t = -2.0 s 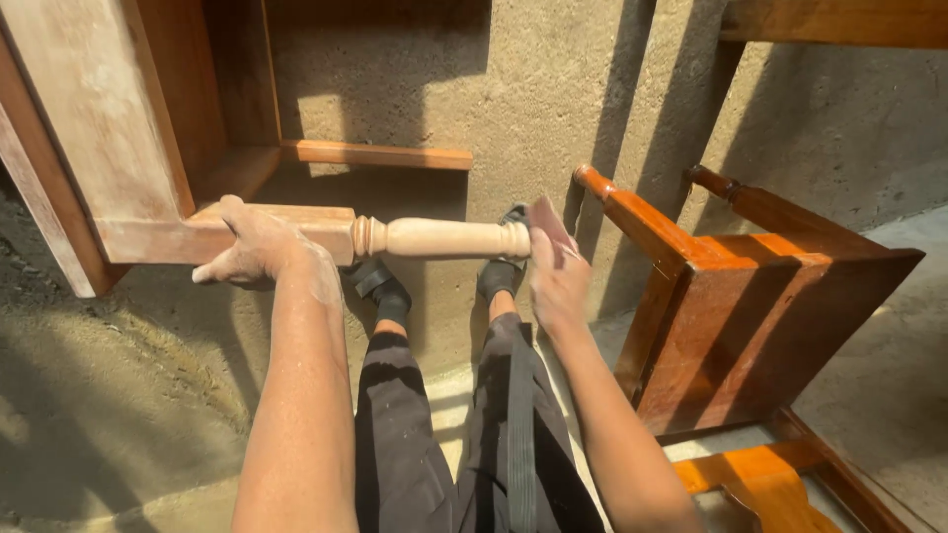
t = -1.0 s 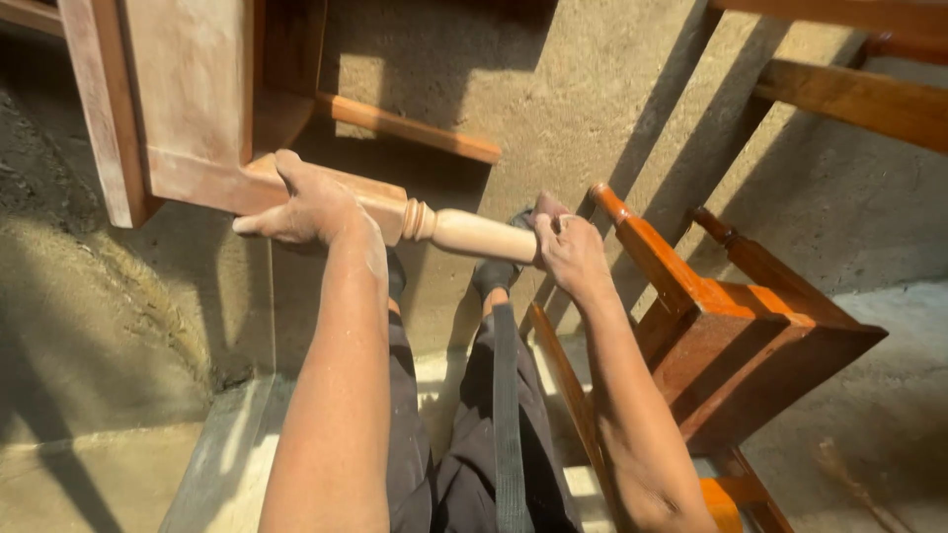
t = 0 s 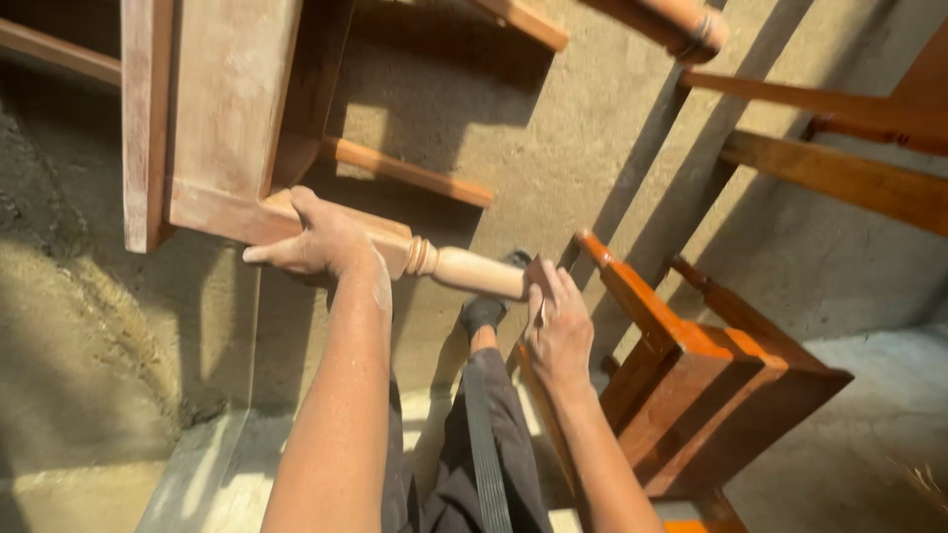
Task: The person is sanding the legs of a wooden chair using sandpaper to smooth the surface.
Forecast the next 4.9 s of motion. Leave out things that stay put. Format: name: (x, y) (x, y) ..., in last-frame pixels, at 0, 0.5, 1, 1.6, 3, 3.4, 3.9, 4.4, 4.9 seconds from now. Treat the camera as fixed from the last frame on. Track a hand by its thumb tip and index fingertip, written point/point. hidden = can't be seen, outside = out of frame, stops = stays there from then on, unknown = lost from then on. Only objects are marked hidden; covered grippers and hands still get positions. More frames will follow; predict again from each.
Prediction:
folded reddish sandpaper: (536, 278) (540, 275) (535, 254) (569, 310) (570, 326) (568, 297) (572, 277) (566, 283) (574, 285)
right hand: (531, 289)/(540, 267) (531, 279)/(528, 284) (534, 269)/(530, 275) (560, 318)/(554, 298) (560, 323)/(557, 316) (556, 305)/(558, 301) (550, 287)/(566, 291) (545, 289)/(558, 297) (558, 267)/(572, 295)

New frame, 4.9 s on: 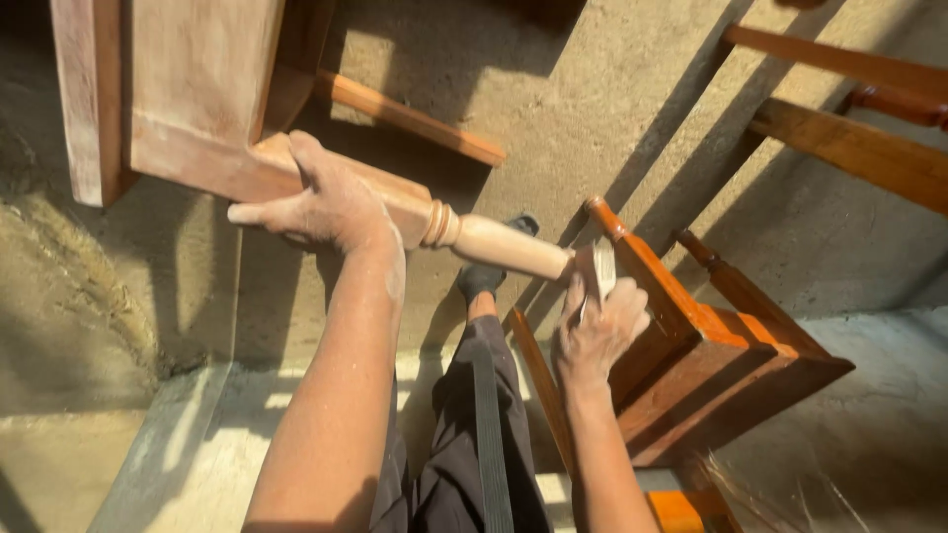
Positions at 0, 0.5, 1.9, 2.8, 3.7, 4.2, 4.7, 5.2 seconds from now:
folded reddish sandpaper: (595, 271) (583, 294) (565, 238) (560, 236) (568, 251) (561, 260) (570, 252) (605, 254)
right hand: (581, 251)/(591, 282) (562, 284)/(583, 291) (562, 254)/(582, 286) (559, 246)/(568, 267) (557, 259)/(579, 254) (550, 278)/(571, 301) (567, 259)/(564, 263) (603, 260)/(578, 260)

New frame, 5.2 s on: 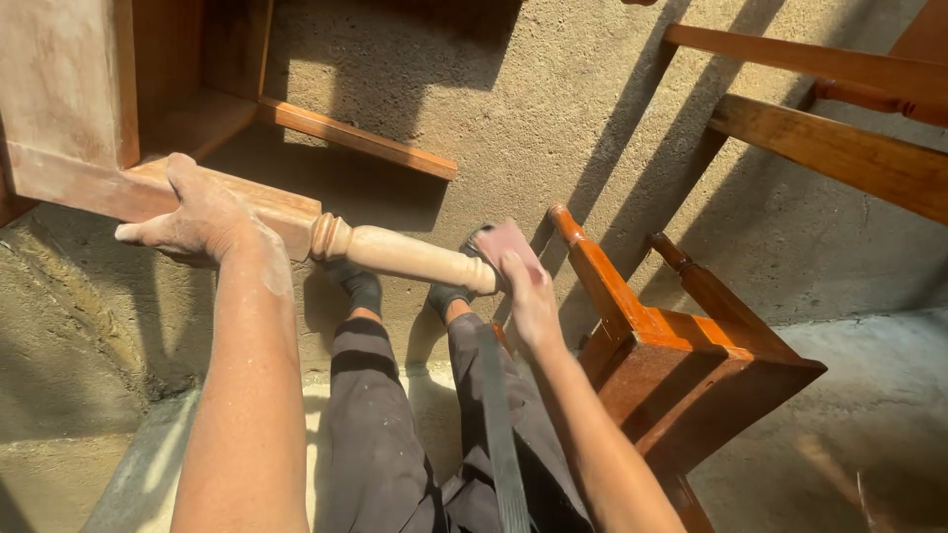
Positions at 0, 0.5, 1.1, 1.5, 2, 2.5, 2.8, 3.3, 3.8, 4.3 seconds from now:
folded reddish sandpaper: (505, 249) (374, 210) (407, 236) (328, 239) (333, 239) (325, 232) (335, 195) (365, 293) (337, 193) (328, 213)
left hand: (181, 165)/(119, 228) (154, 156)/(123, 225) (162, 156)/(134, 227) (150, 153)/(133, 212) (166, 155)/(130, 227) (155, 156)/(136, 223) (165, 154)/(132, 225) (159, 152)/(130, 220) (182, 153)/(131, 226) (170, 164)/(125, 234)
right hand: (496, 255)/(484, 256) (371, 227)/(407, 261) (396, 248)/(406, 242) (321, 245)/(334, 208) (324, 257)/(337, 220) (320, 260)/(337, 225) (329, 227)/(340, 219) (338, 310)/(335, 291) (343, 246)/(341, 213) (331, 256)/(337, 223)

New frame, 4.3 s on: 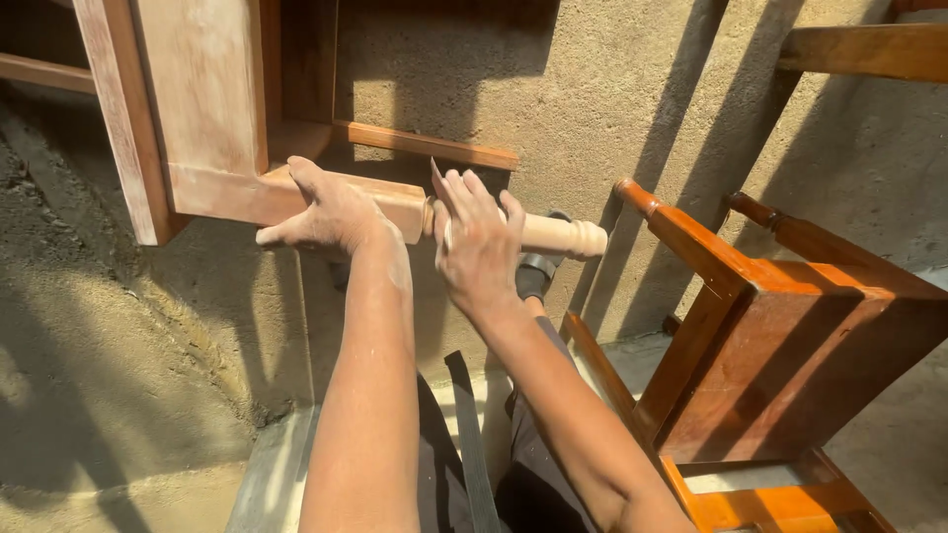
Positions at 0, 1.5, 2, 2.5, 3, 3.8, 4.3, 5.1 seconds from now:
folded reddish sandpaper: (440, 188) (537, 230) (589, 258) (783, 261) (759, 272) (543, 269) (572, 258) (523, 291)
left hand: (293, 169)/(257, 244) (300, 161)/(253, 220) (301, 163)/(250, 234) (372, 285)/(352, 269) (558, 234)/(558, 232) (275, 191)/(299, 214) (254, 173)/(300, 227) (320, 218)/(298, 164)
right hand: (446, 230)/(448, 197) (542, 221)/(536, 196) (589, 239)/(587, 217) (793, 249)/(774, 239) (785, 271)/(761, 257) (532, 261)/(508, 243) (554, 253)/(530, 234) (536, 271)/(490, 276)

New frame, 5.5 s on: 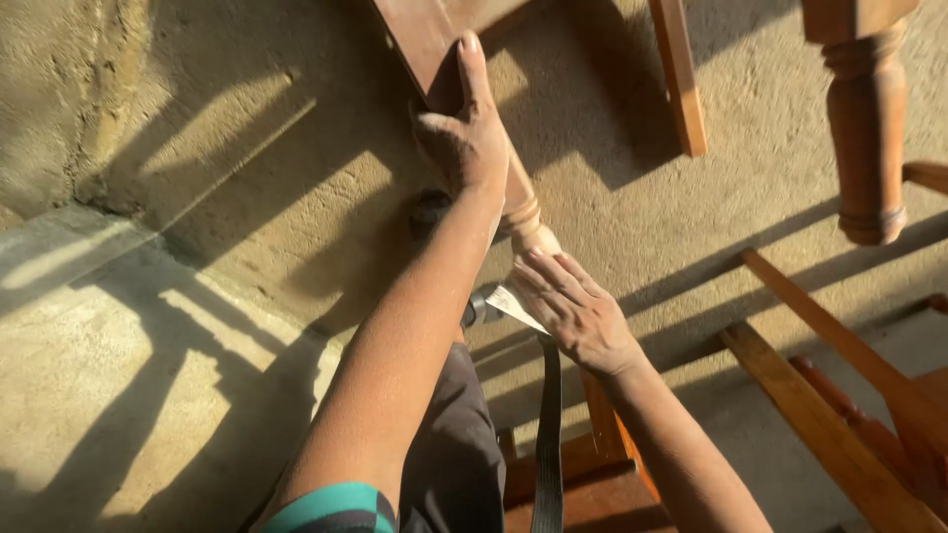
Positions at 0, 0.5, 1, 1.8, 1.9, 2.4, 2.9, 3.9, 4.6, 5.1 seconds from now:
folded reddish sandpaper: (520, 301) (531, 319) (543, 313) (521, 273) (528, 286) (549, 324) (534, 312) (699, 379) (649, 340) outside
left hand: (421, 120)/(469, 53) (450, 110)/(475, 56) (455, 106)/(463, 58) (479, 73)/(455, 54) (480, 63)/(455, 44) (472, 62)/(416, 97) (469, 68)/(413, 100) (490, 245)/(537, 237) (588, 171)/(561, 177) outside
right hand: (549, 313)/(518, 281) (553, 317)/(529, 288) (557, 314)/(542, 289) (549, 284)/(533, 247) (556, 297)/(537, 260) (568, 319)/(548, 284) (552, 318)/(542, 282) (691, 389)/(673, 416) (657, 346)/(651, 327) (940, 111)/outside

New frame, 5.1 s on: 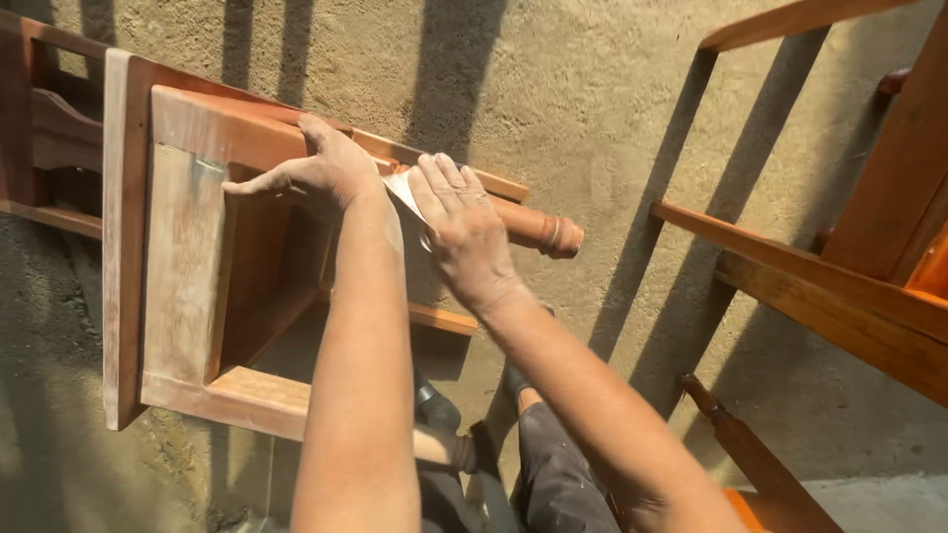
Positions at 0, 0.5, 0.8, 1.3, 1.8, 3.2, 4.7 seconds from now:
folded reddish sandpaper: (409, 195) (499, 245) (428, 190) (547, 187) (559, 180) (541, 249) (587, 241)
left hand: (309, 98)/(222, 181) (303, 131)/(236, 177) (318, 130)/(258, 189) (316, 133)/(245, 184) (311, 122)/(244, 174) (313, 131)/(246, 184) (308, 128)/(238, 182)
right hand: (449, 210)/(428, 171) (513, 249)/(480, 201) (472, 223)/(447, 177) (543, 203)/(555, 178) (557, 191)/(556, 227) (534, 219)/(536, 192) (583, 224)/(579, 238)

